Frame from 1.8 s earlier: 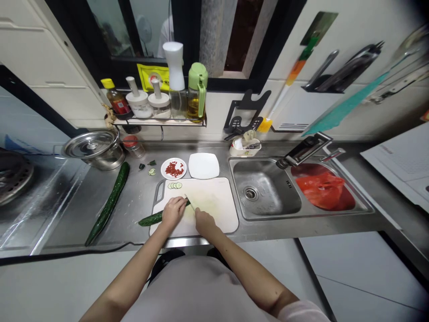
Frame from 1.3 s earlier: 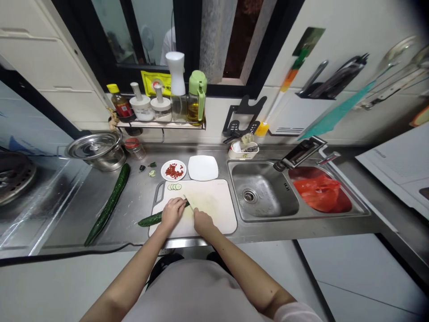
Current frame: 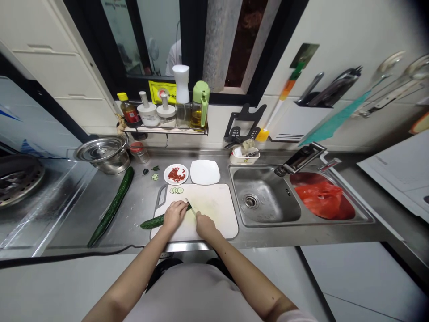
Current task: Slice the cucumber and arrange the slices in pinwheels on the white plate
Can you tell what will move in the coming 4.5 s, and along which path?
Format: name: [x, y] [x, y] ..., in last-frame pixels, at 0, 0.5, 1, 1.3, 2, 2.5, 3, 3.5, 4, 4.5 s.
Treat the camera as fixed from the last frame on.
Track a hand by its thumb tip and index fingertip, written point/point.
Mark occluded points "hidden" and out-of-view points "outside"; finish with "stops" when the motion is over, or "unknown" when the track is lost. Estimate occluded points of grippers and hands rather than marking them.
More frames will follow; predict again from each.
kitchen knife with black handle: [194, 212] [202, 220] [211, 214] [213, 214] [212, 218] [213, 217] [213, 217] [213, 215] [214, 213] [208, 215]
thin cucumber slice: hidden [192, 205] [196, 201] [194, 200] [188, 198] [181, 190] stops
left hand: [186, 207]/[189, 205] [186, 207]/[189, 205] [187, 197]/[187, 193] [193, 201]/[190, 194] [186, 198]/[185, 198] [180, 190]/[179, 189] [181, 189]/[181, 189] [181, 189]/[181, 190] [180, 188]/[179, 187] [183, 205]/[185, 204]
right hand: [201, 224]/[197, 218] [208, 225]/[204, 222] [216, 218]/[212, 211] [215, 218]/[211, 210] [217, 224]/[212, 215] [218, 223]/[214, 216] [218, 222]/[214, 217] [217, 218]/[213, 214] [214, 213]/[212, 215] [207, 212]/[204, 213]

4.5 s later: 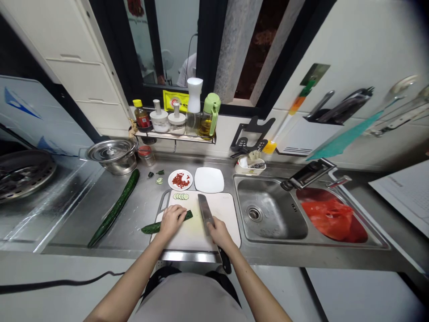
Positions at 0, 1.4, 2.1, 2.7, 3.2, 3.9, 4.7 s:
kitchen knife with black handle: [210, 224] [197, 222] [199, 227] [199, 228] [197, 223] [196, 223] [199, 229]
right hand: [209, 221]/[207, 222] [202, 229]/[199, 225] [205, 236]/[201, 232] [205, 238]/[202, 234] [203, 234]/[199, 230] [201, 233]/[198, 229] [205, 239]/[200, 234]

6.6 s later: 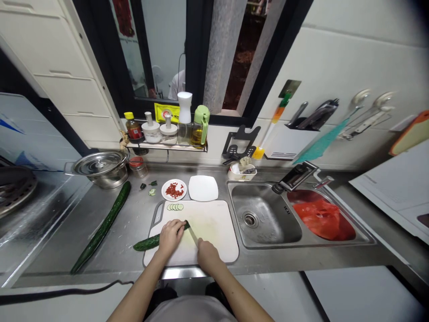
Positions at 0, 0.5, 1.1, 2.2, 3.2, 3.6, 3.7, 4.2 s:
kitchen knife with black handle: [196, 241] [206, 237] [209, 233] [211, 233] [212, 228] [209, 230] [210, 231] [205, 235]
thin cucumber slice: hidden [191, 221] [190, 223] [183, 207] stops
left hand: [183, 226]/[186, 224] [180, 219]/[181, 213] [189, 221]/[189, 219] [180, 206]/[181, 206] [174, 212]/[175, 212] [173, 223]/[174, 223] [174, 224]/[175, 223] [180, 226]/[181, 225]
right hand: [203, 250]/[199, 246] [211, 239]/[206, 237] [214, 233]/[208, 227] [216, 236]/[211, 230] [215, 232]/[212, 230] [212, 233]/[210, 232] [212, 234]/[209, 233] [207, 236]/[204, 237]

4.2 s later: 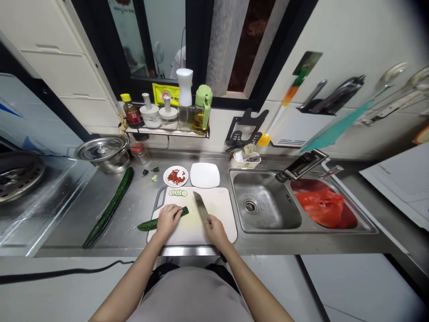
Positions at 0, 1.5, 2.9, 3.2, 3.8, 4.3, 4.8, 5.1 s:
kitchen knife with black handle: [206, 219] [195, 222] [190, 213] [192, 216] [192, 218] [192, 219] [191, 218] [190, 213]
right hand: [207, 220]/[205, 222] [200, 232]/[197, 225] [195, 226]/[192, 219] [197, 230]/[193, 224] unknown

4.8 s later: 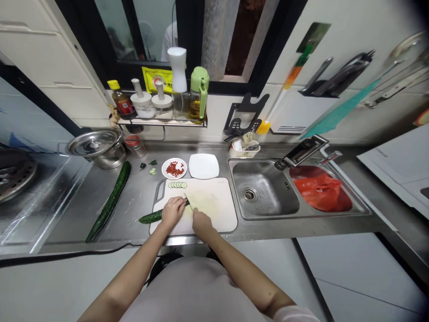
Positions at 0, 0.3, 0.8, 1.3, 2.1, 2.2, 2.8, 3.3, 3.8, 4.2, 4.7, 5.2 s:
kitchen knife with black handle: [192, 208] [191, 204] [196, 211] [205, 208] [207, 211] stops
thin cucumber slice: hidden hidden [190, 201] [193, 199] [194, 203] [194, 204] [187, 190] [187, 185] stops
left hand: [185, 203]/[188, 201] [185, 203]/[187, 201] [185, 202]/[187, 201] [177, 195]/[179, 193] [193, 203]/[193, 201] [194, 204]/[194, 202] [186, 189]/[186, 185] [185, 184]/[187, 180] [186, 184]/[188, 181] [187, 185]/[188, 184] [186, 186]/[189, 187] [186, 186]/[189, 188]
right hand: [198, 220]/[194, 214] [195, 214]/[192, 208] [201, 217]/[198, 213] [210, 211]/[204, 203] [213, 212]/[206, 205] [213, 213]/[206, 206] [216, 215]/[208, 206] stops

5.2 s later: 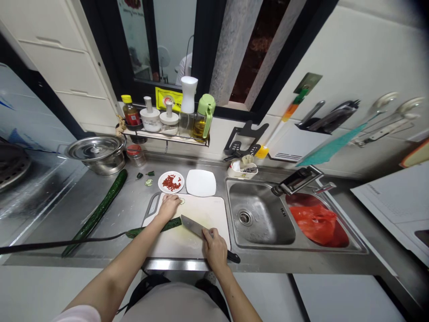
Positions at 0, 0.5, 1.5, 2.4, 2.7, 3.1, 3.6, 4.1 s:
kitchen knife with black handle: [202, 233] [207, 228] [193, 231] [185, 227] [183, 226] [186, 236] [186, 236] [183, 225]
left hand: [180, 202]/[183, 204] [174, 200]/[177, 197] [177, 223]/[180, 221] stops
right hand: [208, 239]/[203, 228] [210, 232]/[207, 228] [193, 231]/[192, 231] [187, 235]/[185, 232] [186, 237]/[184, 231] [190, 245]/[187, 240] [191, 244]/[187, 240] [185, 234]/[183, 228]

